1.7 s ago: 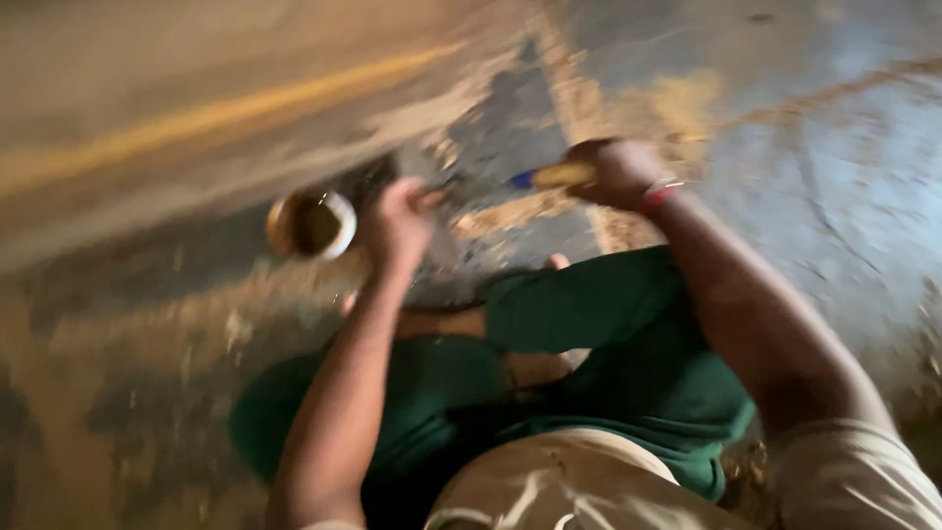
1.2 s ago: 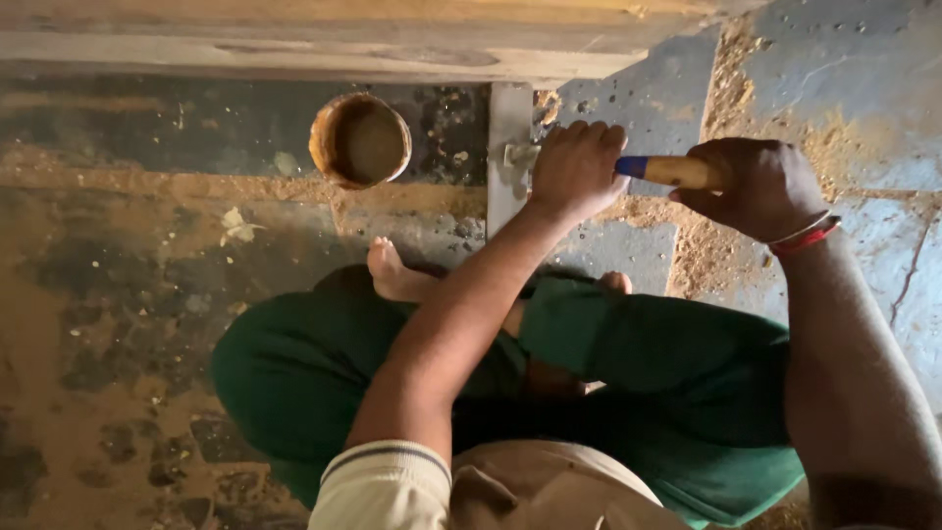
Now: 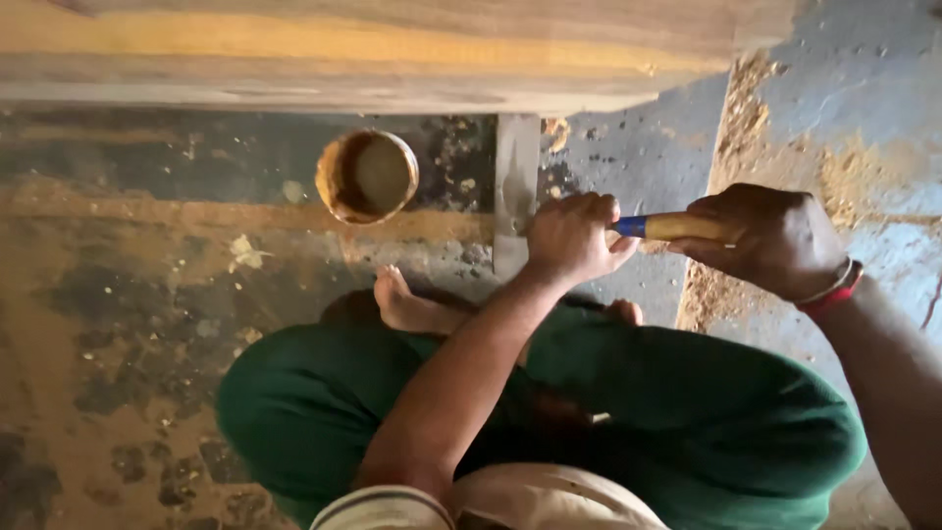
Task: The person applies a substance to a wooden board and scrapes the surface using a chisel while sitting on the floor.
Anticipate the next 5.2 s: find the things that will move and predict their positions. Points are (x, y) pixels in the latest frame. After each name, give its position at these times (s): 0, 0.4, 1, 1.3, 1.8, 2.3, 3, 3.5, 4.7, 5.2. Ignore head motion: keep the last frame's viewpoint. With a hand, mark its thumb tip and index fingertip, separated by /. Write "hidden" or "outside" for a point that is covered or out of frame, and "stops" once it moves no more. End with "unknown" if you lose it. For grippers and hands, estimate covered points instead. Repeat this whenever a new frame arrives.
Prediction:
chisel with wooden handle and blue collar: (626, 227) (637, 209) (640, 158) (646, 224) (637, 228) (710, 201) (656, 309) (607, 356) (586, 381) (602, 397)
left hand: (637, 210)/(610, 205) (641, 189)/(614, 192) (648, 183)/(621, 173) (654, 213)/(625, 213) (644, 212)/(617, 208) (587, 207)/(556, 148) (575, 302)/(559, 274) (578, 309)/(568, 275) (569, 315)/(590, 282) (610, 348)/(601, 317)
right hand: (684, 225)/(695, 210) (690, 214)/(710, 209) (688, 188)/(704, 173) (692, 231)/(700, 211) (683, 234)/(679, 208) (757, 245)/(802, 210) (669, 326)/(706, 290) (592, 394)/(622, 329) (579, 414)/(564, 361) (612, 424)/(562, 381)

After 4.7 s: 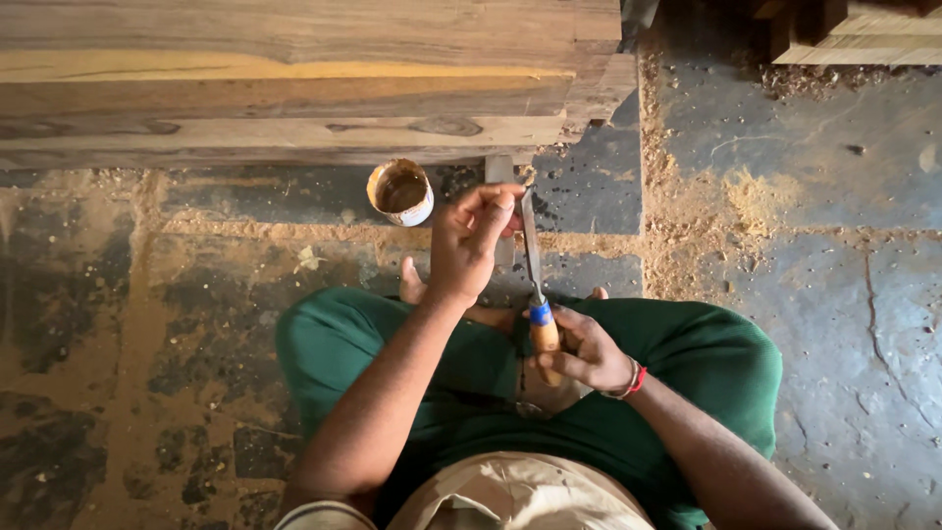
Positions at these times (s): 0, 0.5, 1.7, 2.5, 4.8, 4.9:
chisel with wooden handle and blue collar: (537, 302) (547, 302) (555, 318) (563, 265) (529, 255) (526, 241)
left hand: (504, 201)/(521, 193) (534, 223)/(527, 207) (562, 232)/(528, 215) (428, 165)/(432, 169) (551, 262)/(536, 248) (549, 248)/(531, 242)
right hand: (544, 363)/(529, 320) (564, 344)/(526, 328) (557, 379)/(530, 360) (555, 322)/(555, 300) (530, 278)/(529, 254) (530, 277)/(532, 254)

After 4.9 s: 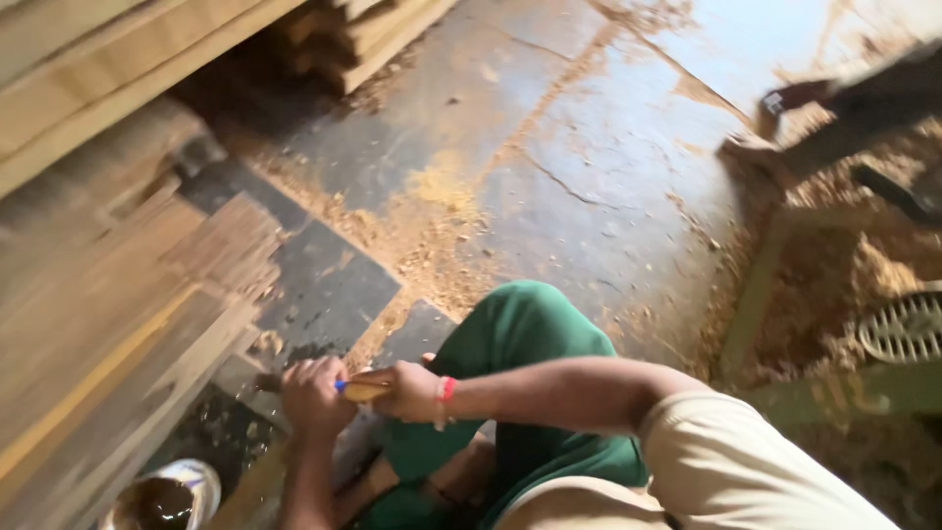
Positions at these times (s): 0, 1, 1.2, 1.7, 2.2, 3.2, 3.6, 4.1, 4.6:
chisel with wooden handle and blue collar: (340, 386) (325, 387) (340, 386) (334, 371) (332, 425) (240, 459) (169, 493) (241, 472) (305, 351)
left hand: (363, 370)/(345, 381) (356, 371)/(328, 383) (365, 368)/(340, 388) (355, 356)/(334, 367) (255, 392)/(268, 387) outside/(121, 504) outside outside/(85, 524) (254, 456)/(229, 433)
right hand: (376, 409)/(358, 385) (356, 415)/(338, 390) (368, 415)/(351, 385) (361, 406)/(343, 381) (389, 459)/(360, 414) (518, 398)/(468, 499) (653, 245)/(571, 208) (336, 503)/(253, 463) (325, 334)/(315, 324)

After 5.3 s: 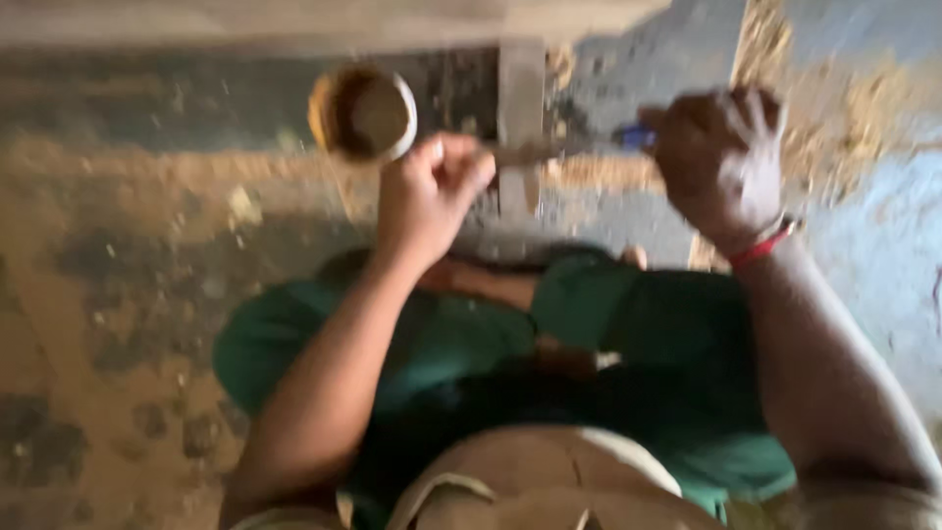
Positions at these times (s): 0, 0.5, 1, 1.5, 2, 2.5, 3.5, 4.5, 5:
chisel with wooden handle and blue collar: (627, 138) (615, 153) (626, 150) (606, 173) (637, 136) (639, 147) (634, 69) (653, 138) (651, 138)
left hand: (487, 162)/(477, 153) (492, 171)/(485, 147) (500, 162)/(482, 155) (497, 166)/(479, 167) (540, 212)/(532, 135) (579, 248)/(519, 149) (568, 189)/(508, 68) (529, 155)/(483, 121) (532, 163)/(491, 136)
right hand: (651, 145)/(650, 127) (619, 149)/(626, 142) (631, 134)/(625, 131) (601, 179)/(537, 144) (576, 149)/(605, 125) (560, 159)/(537, 137) (539, 104)/(535, 85) (578, 124)/(560, 94) (574, 138)/(561, 106)

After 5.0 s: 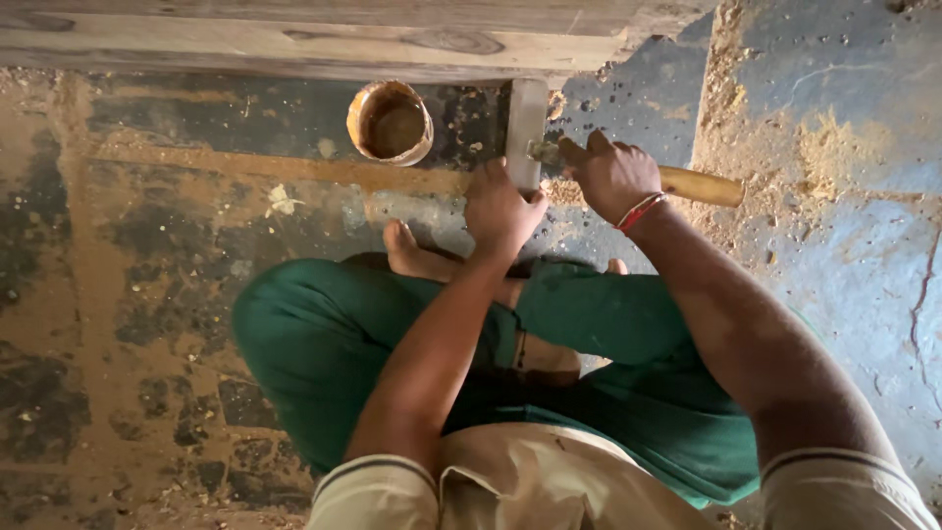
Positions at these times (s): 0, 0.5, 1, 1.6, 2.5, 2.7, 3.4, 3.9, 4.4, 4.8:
chisel with wooden handle and blue collar: (637, 172) (640, 160) (638, 165) (633, 155) (635, 137) (631, 170) (591, 144) (612, 151) (586, 154) (624, 149)
left hand: (535, 193)/(502, 167) (510, 219)/(477, 143) (502, 216)/(474, 159) (580, 249)/(550, 161) (575, 222)/(541, 112) (577, 259)/(543, 156) (559, 233)/(530, 130) (577, 243)/(577, 130) (546, 230)/(539, 134) (549, 143)/(519, 101)
right hand: (573, 169)/(563, 143) (573, 159)/(568, 126) (573, 165)/(562, 135) (564, 164)/(553, 148) (568, 127)/(557, 110) (559, 170)/(550, 154) (525, 154)/(517, 128) (546, 153)/(552, 134) (519, 145)/(525, 134) (559, 146)/(567, 126)

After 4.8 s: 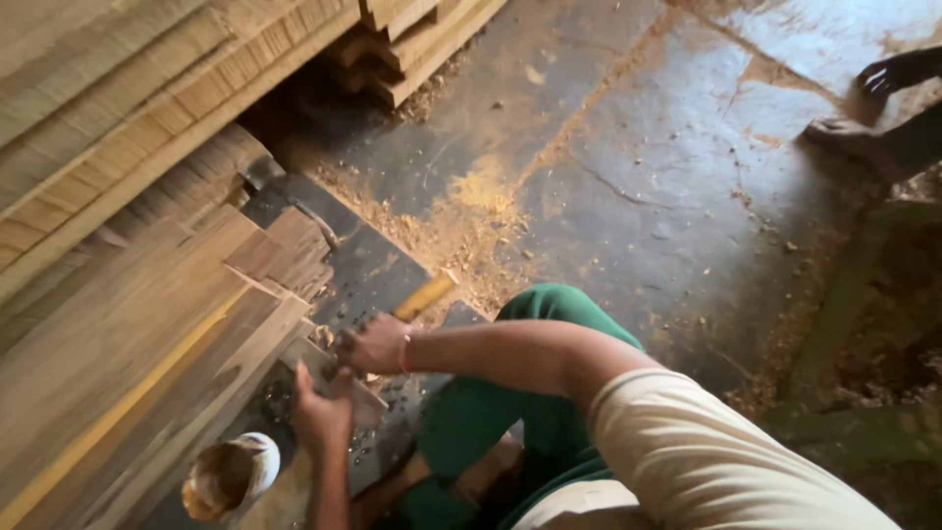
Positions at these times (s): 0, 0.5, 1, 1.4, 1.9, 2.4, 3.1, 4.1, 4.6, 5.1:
chisel with wooden handle and blue collar: (386, 324) (379, 327) (343, 317) (325, 318) (311, 316) (305, 299) (304, 292) (349, 304) (355, 316) (379, 317)
left hand: (345, 377)/(305, 379) (292, 374)/(297, 375) (268, 378)/(275, 373) (247, 396)/(261, 392) (234, 382)/(247, 377) (232, 373)/(251, 366) (231, 367)/(247, 360) (284, 360)/(272, 366) (279, 373)/(270, 376) (311, 380)/(298, 384)
right hand: (352, 371)/(343, 356) (450, 245)/(447, 240) (584, 230)/(566, 201) (545, 252)/(543, 233) (696, 96)/(657, 70) (704, 100)/(677, 42) (619, 84)/(540, 56) (392, 282)/(384, 265) (402, 298)/(400, 277) (404, 307)/(409, 286)

